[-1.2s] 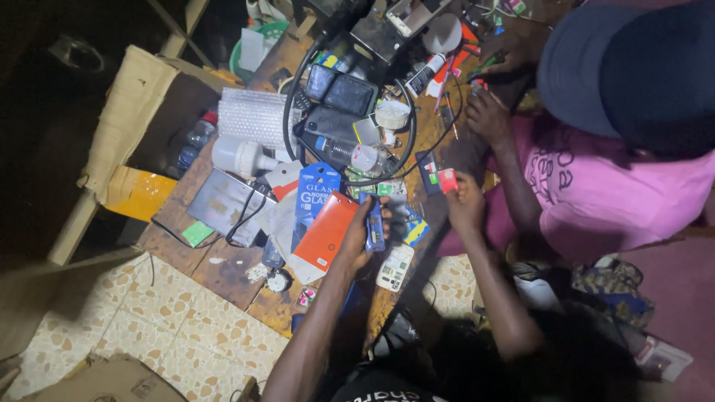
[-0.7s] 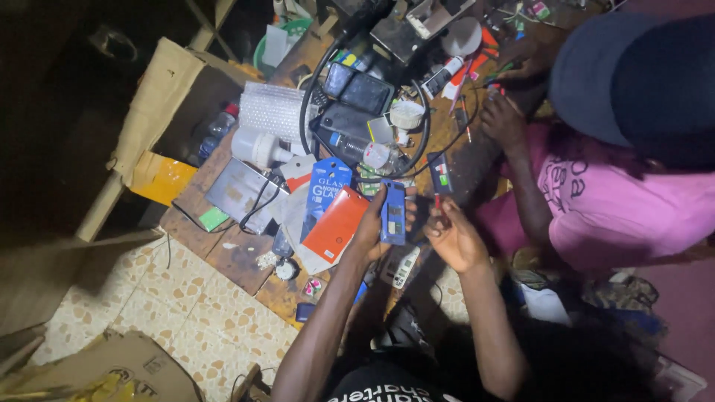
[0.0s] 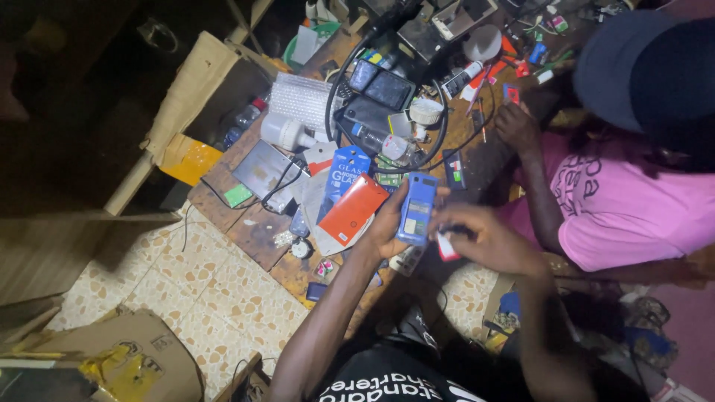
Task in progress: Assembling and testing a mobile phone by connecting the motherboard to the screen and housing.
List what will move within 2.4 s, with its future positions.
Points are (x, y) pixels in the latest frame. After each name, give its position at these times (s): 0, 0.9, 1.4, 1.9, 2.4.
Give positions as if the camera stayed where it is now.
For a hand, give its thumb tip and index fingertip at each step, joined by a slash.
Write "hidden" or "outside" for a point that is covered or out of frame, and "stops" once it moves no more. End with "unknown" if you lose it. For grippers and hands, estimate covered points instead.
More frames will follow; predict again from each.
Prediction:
blue mobile phone: (417, 209) (421, 211) (438, 212) (428, 219) (367, 235)
red and white phone battery: (446, 246) (454, 248) (438, 229) (423, 234) hidden
left hand: (410, 178)/(445, 192) (411, 182)/(449, 196) (428, 179)/(464, 203) (415, 184)/(443, 210) (360, 215)/(372, 224)
right hand: (443, 237)/(427, 223) (453, 242)/(431, 233) (440, 222)/(441, 208) (423, 226)/(423, 217) (406, 211)/(400, 207)

